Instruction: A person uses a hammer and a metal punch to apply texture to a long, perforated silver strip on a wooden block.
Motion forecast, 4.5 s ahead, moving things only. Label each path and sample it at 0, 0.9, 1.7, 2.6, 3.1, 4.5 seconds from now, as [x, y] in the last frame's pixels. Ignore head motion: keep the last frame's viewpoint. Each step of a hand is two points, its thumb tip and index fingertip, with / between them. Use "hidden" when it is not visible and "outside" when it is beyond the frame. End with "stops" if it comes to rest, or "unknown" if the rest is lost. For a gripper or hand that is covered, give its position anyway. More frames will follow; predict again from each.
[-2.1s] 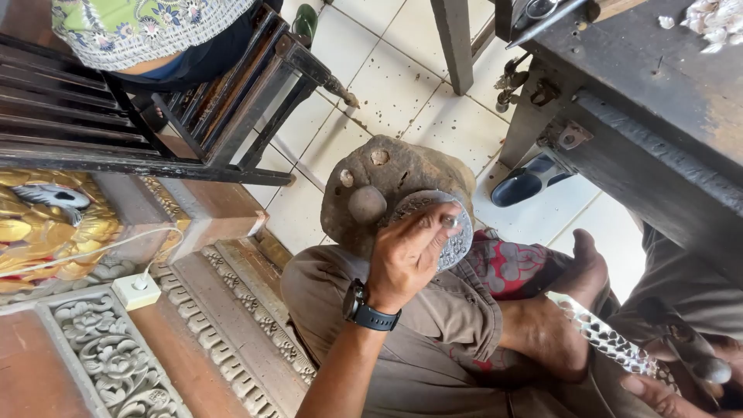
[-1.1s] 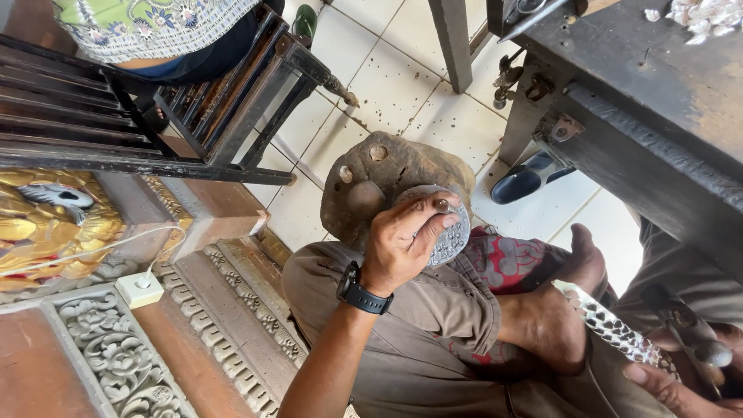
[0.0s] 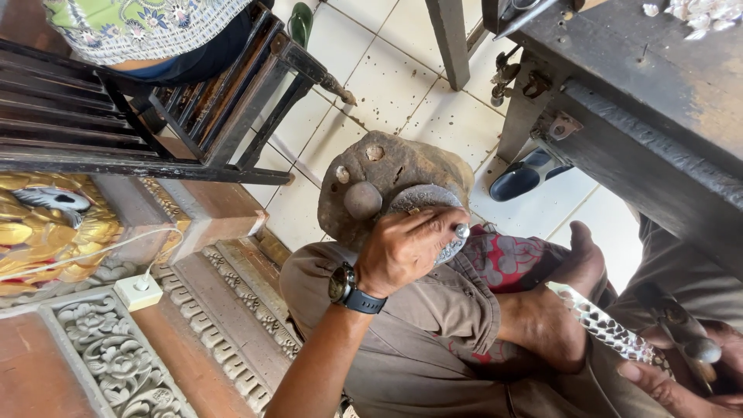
metal punch: [460, 231] [419, 204] [431, 223] [451, 216] [463, 212] outside
ball-peen hammer with wooden handle: [685, 343] [693, 347] [706, 348] [716, 396] outside outside
long perforated silver strip: [633, 347] [639, 347] [645, 351] outside outside outside
left hand: [456, 232]/[461, 211] [420, 217]/[429, 208] [427, 221]/[431, 211] [460, 219]/[455, 227] [442, 221]/[447, 217] outside
right hand: [625, 366]/[649, 341] [631, 369]/[656, 340] [637, 372]/[682, 356] outside/[687, 408] outside outside

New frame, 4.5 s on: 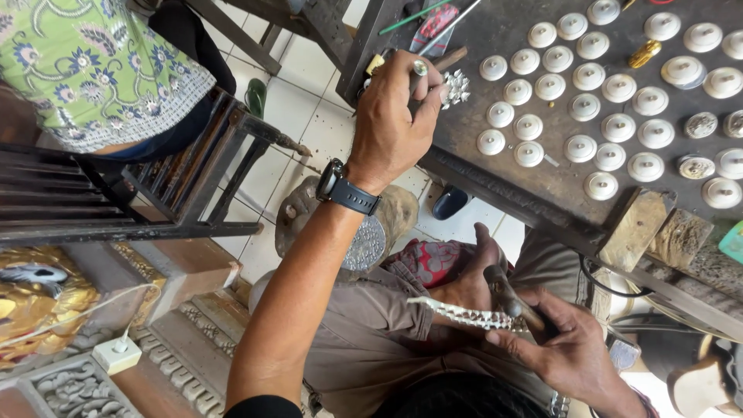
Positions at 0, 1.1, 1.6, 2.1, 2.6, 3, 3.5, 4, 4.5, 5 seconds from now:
metal punch: [418, 75] [303, 280] [293, 283] [293, 287] [294, 292] [296, 299] [300, 301] [260, 287] [252, 278] [251, 281]
ball-peen hammer with wooden handle: [520, 311] [478, 255] [448, 265] [435, 270] [439, 280] [434, 282] [443, 282] [435, 294] [432, 304] [439, 302]
long perforated silver strip: [502, 322] [387, 306] [405, 322] [381, 306] [380, 316] [378, 321] [384, 319] [371, 332] [363, 338] [366, 332]
left hand: [440, 88]/[424, 91] [340, 275]/[323, 295] [331, 283]/[308, 298] [329, 291]/[314, 304] [332, 286]/[314, 308] [333, 290]/[314, 312] [337, 292]/[317, 314] [297, 273]/[285, 297] [292, 266]/[274, 288] [290, 267]/[272, 292]
right hand: [491, 338]/[504, 315] [449, 265]/[449, 278] [440, 310]/[445, 304] [398, 318]/[425, 311] [400, 324]/[430, 316] [397, 323]/[414, 309] [408, 322]/[424, 312] [398, 336]/[442, 329] [397, 347]/[424, 336] [404, 336]/[428, 330]

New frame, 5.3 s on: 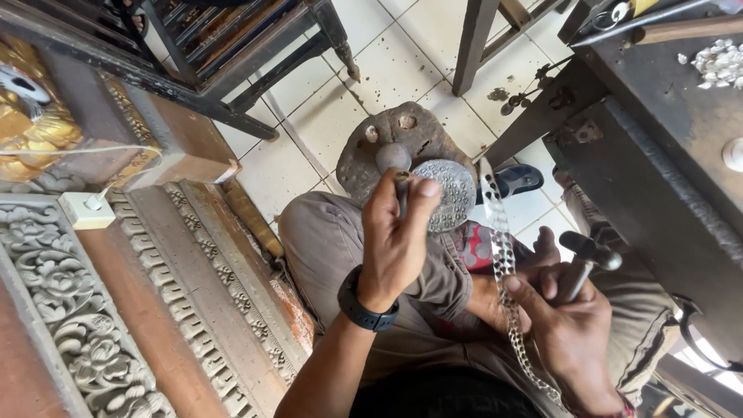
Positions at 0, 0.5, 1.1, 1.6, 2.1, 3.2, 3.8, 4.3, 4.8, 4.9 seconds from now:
metal punch: [403, 194] [384, 170] [416, 168] [429, 154] [431, 156] [449, 152] [436, 151] [440, 149] [452, 165] [452, 166]
ball-peen hammer with wooden handle: [578, 274] [541, 199] [556, 190] [524, 185] [522, 183] [522, 183] [524, 195] [525, 202] [529, 213] [529, 212]
long perforated silver strip: [506, 279] [487, 219] [503, 215] [475, 214] [475, 210] [477, 217] [476, 221] [474, 227] [479, 234] [480, 232]
left hand: [429, 192]/[417, 214] [384, 183]/[403, 177] [409, 168]/[415, 157] [422, 154]/[428, 144] [419, 151]/[432, 148] [448, 157]/[452, 142] [436, 156]/[436, 142] [442, 155]/[441, 135] [456, 171]/[456, 154] [457, 171]/[458, 157]
right hand: [510, 285]/[551, 304] [485, 208]/[518, 219] [495, 198]/[529, 209] [472, 198]/[496, 207] [474, 194]/[495, 202] [473, 196]/[502, 205] [476, 211]/[503, 217] [477, 219]/[505, 228] [481, 223]/[525, 201] [483, 223]/[528, 201]

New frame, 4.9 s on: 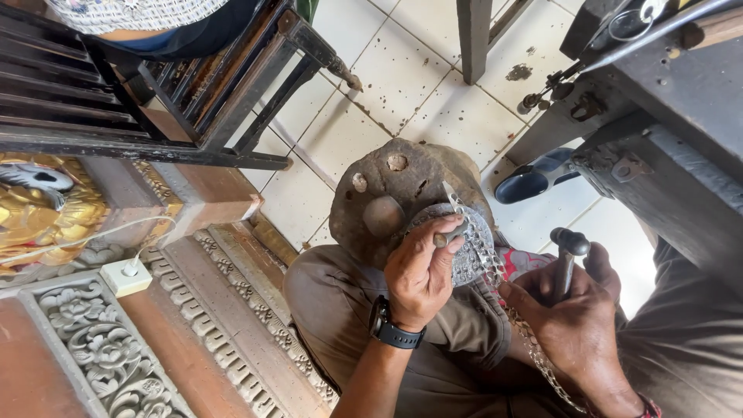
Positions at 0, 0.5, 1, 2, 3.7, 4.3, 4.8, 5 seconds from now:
metal punch: [449, 235] [451, 237] [453, 237] [453, 248] [468, 249] [473, 247] [435, 236] [425, 236]
ball-peen hammer with wooden handle: [564, 268] [564, 267] [564, 266] [574, 296] hidden [548, 240] stops
long perforated silver strip: [503, 298] [504, 296] [504, 294] [493, 339] [493, 353] [517, 323] [505, 293] [504, 288]
left hand: [457, 238]/[454, 224] [459, 242]/[456, 228] [462, 239]/[454, 228] [455, 251]/[453, 235] [465, 249]/[461, 237] [473, 249]/[479, 242] [440, 238]/[444, 227] [427, 245]/[431, 229]
right hand: [506, 284]/[560, 253] [505, 284]/[558, 246] [506, 285]/[565, 251] [568, 325]/[599, 321] outside [496, 261]/[516, 270] [505, 256]/[529, 270] [500, 255]/[524, 277]

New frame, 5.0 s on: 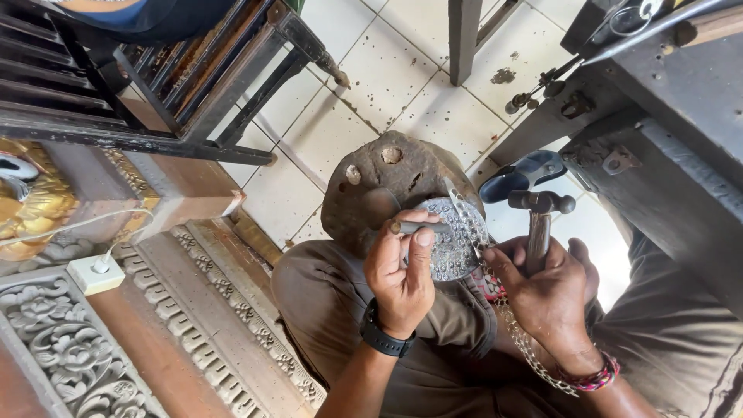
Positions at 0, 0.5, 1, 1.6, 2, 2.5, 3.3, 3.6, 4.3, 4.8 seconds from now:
metal punch: [420, 228] [408, 239] [428, 225] [468, 242] [470, 239] [472, 235] [447, 216] [452, 217] [461, 228] [480, 234]
ball-peen hammer with wooden handle: [539, 231] [583, 248] [663, 310] [652, 311] [651, 311] [649, 312] [654, 317] [653, 320] [655, 320] [645, 315]
long perforated silver strip: [492, 281] [516, 283] [567, 317] [564, 322] [564, 323] [563, 323] [569, 325] [568, 328] [571, 328] [564, 325]
left hand: [423, 236]/[427, 220] [438, 244]/[420, 251] [445, 231]/[444, 234] [450, 232]/[468, 229] [470, 228]/[470, 239] [449, 220]/[471, 224] [435, 210]/[449, 203] [459, 226]/[462, 208] [465, 234]/[474, 217] [468, 234]/[485, 216]
right hand: [489, 250]/[512, 270] [522, 270]/[546, 285] [574, 312]/[604, 342] [570, 317]/[603, 346] [569, 319]/[605, 347] [567, 321]/[603, 349] [573, 322]/[608, 349] [572, 325]/[607, 352] [574, 325]/[609, 352] [569, 325]/[603, 349]

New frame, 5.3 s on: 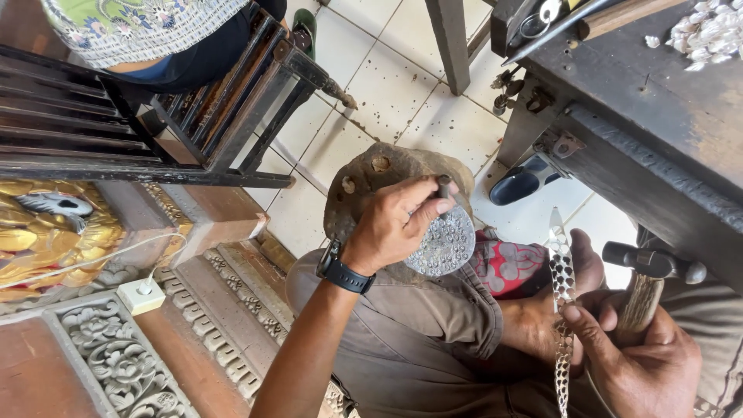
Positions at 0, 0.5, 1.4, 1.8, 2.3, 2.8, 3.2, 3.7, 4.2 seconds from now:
metal punch: [443, 189] [440, 229] [425, 312] [478, 394] outside [674, 83] [680, 300] outside [474, 413]
ball-peen hammer with wooden handle: [644, 295] [634, 297] [728, 417] outside outside outside outside outside outside
long perforated silver strip: [564, 311] [558, 313] [618, 400] outside outside outside outside outside outside
left hand: [445, 204]/[453, 194] [433, 223]/[434, 221] [484, 303]/[461, 321] [571, 395]/[515, 408] outside [663, 92]/[660, 147] outside outside [569, 408]/[562, 389]
right hand: [566, 306]/[599, 330] [560, 310]/[594, 332] [626, 403]/outside outside outside outside outside outside outside

